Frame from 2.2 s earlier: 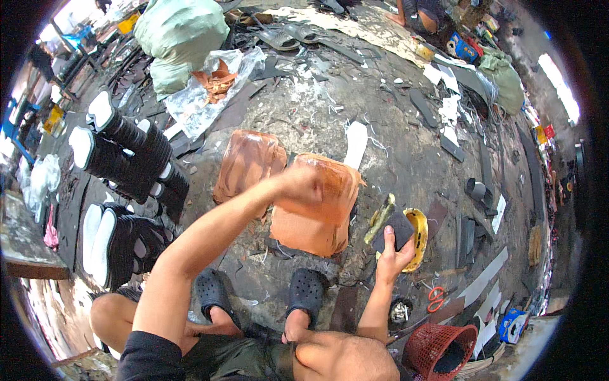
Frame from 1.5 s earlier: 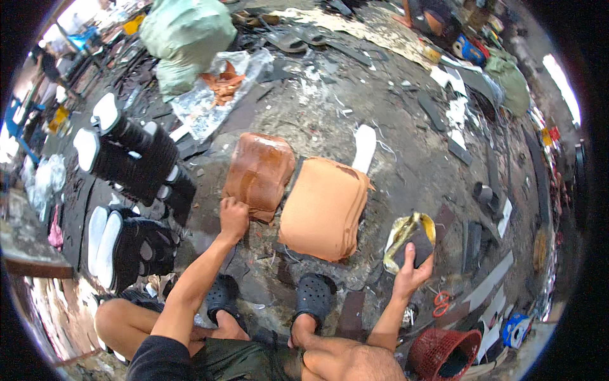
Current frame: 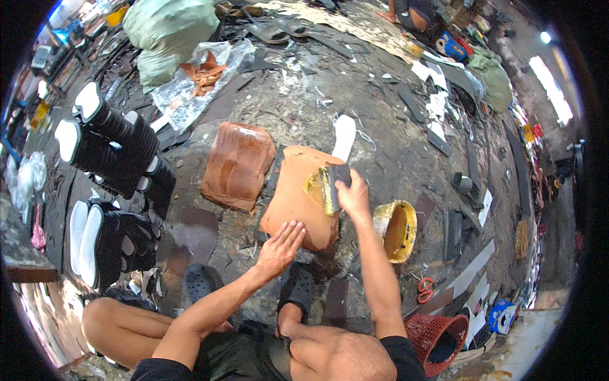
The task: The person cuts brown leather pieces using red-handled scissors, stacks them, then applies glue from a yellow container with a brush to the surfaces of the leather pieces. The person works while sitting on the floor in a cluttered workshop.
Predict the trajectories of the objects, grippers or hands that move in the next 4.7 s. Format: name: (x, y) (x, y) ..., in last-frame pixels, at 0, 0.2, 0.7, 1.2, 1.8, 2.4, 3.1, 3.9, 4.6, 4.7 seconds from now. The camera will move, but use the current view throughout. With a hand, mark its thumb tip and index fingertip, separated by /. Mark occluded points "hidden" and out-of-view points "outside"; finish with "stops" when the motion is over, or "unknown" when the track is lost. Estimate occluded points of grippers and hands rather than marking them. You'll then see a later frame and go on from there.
dark flat glue spreader: (335, 186) (319, 158) (299, 149) (265, 247) (306, 169) (342, 211) (303, 186) (320, 242) (293, 201) (348, 178)
brown leather piece: (303, 196) (303, 196) (303, 196) (303, 196) (303, 196) (303, 196) (303, 196) (231, 167) stops
left hand: (292, 247)/(302, 230) (291, 249)/(301, 230) (298, 245)/(308, 222) (320, 294)/(331, 284) (315, 252)/(323, 234) (310, 248)/(323, 228) (296, 234)/(288, 213) (207, 178)/(197, 164) (285, 247)/(298, 225) (289, 246)/(303, 225)
right hand: (343, 180)/(351, 164) (321, 163)/(328, 149) (299, 163)/(295, 151) (287, 251)/(277, 244) (327, 164)/(310, 159) (354, 212)/(345, 200) (318, 188)/(304, 180) (339, 253)/(327, 238) (305, 210)/(303, 193) (342, 182)/(349, 171)

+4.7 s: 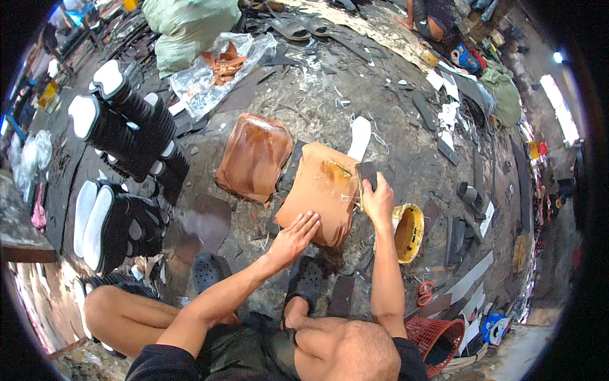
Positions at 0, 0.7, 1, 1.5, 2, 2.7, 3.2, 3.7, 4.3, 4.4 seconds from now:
dark flat glue spreader: (365, 179) (331, 143) (281, 207) (374, 162) (330, 179) (348, 174) (351, 180) (314, 179) (417, 200) (425, 196)
left hand: (302, 240)/(318, 221) (309, 232)/(330, 210) (325, 260)/(336, 245) (321, 241)/(335, 220) (319, 246)/(330, 227) (319, 237)/(332, 211) (307, 235)/(312, 216) (298, 237)/(301, 217) (306, 227)/(319, 210) (316, 231)/(332, 218)
right hand: (359, 182)/(366, 173) (335, 153)/(327, 139) (300, 208)/(288, 201) (378, 167)/(376, 153) (340, 181)/(326, 182) (350, 185)/(354, 171) (357, 187)/(356, 176) (324, 187)/(317, 176) (414, 208)/(421, 195) (424, 204)/(432, 193)

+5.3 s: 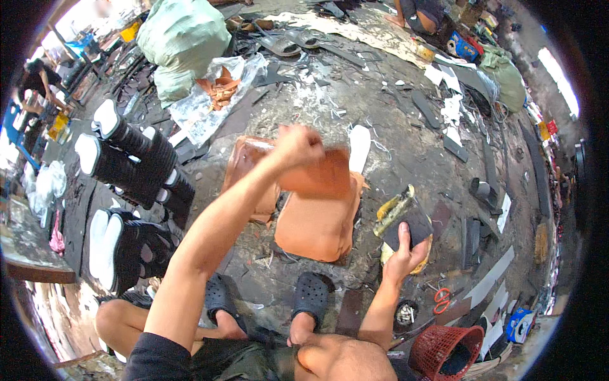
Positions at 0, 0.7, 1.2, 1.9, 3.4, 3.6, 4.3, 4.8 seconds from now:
dark flat glue spreader: (403, 221) (410, 210) (331, 165) (297, 199) (327, 189) (315, 190) (348, 184) (344, 201)
brown leather piece: (314, 171) (255, 178) stops
left hand: (319, 150)/(316, 147) (286, 217)/(283, 212) (307, 259)/(320, 240) (310, 259)/(323, 239) (331, 258)/(342, 241) (323, 258)/(335, 242) (322, 253)/(335, 234) (288, 246)/(280, 229)
right hand: (403, 226)/(414, 216) (408, 214)/(424, 204) (330, 177)/(338, 164) (312, 205)/(302, 197) (344, 184)/(324, 179) (327, 185)/(314, 185) (354, 191)/(355, 179) (351, 208)/(347, 196)

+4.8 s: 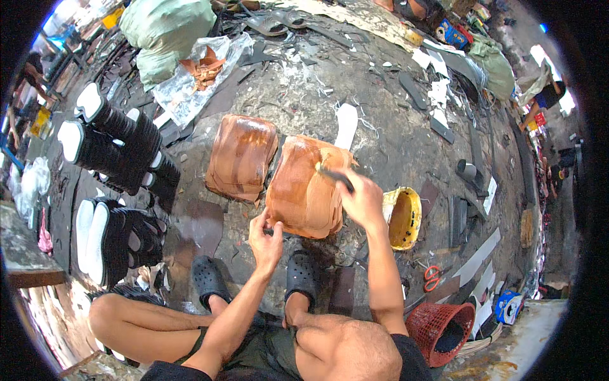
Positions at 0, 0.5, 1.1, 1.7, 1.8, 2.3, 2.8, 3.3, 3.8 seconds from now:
dark flat glue spreader: (334, 176) (299, 177) (319, 242) (363, 237) (408, 232) (406, 213) (440, 236) (342, 162) (252, 221)
brown leather piece: (307, 186) (307, 186) (315, 187) (232, 152) (244, 156) stops
left hand: (278, 224)/(269, 207) (276, 231)/(264, 214) (306, 205)/(288, 195) (216, 177)/(207, 173) (227, 181)/(207, 178) (290, 208)/(276, 183) (293, 229)/(312, 206) (302, 232)/(313, 212) (296, 242)/(307, 222)
right hand: (342, 183)/(337, 172) (310, 183)/(303, 175) (327, 254)/(312, 247) (368, 253)/(368, 234) (406, 245)/(414, 230) (408, 216)/(418, 205) (449, 245)/(450, 233) (343, 160)/(355, 147) (269, 218)/(254, 220)

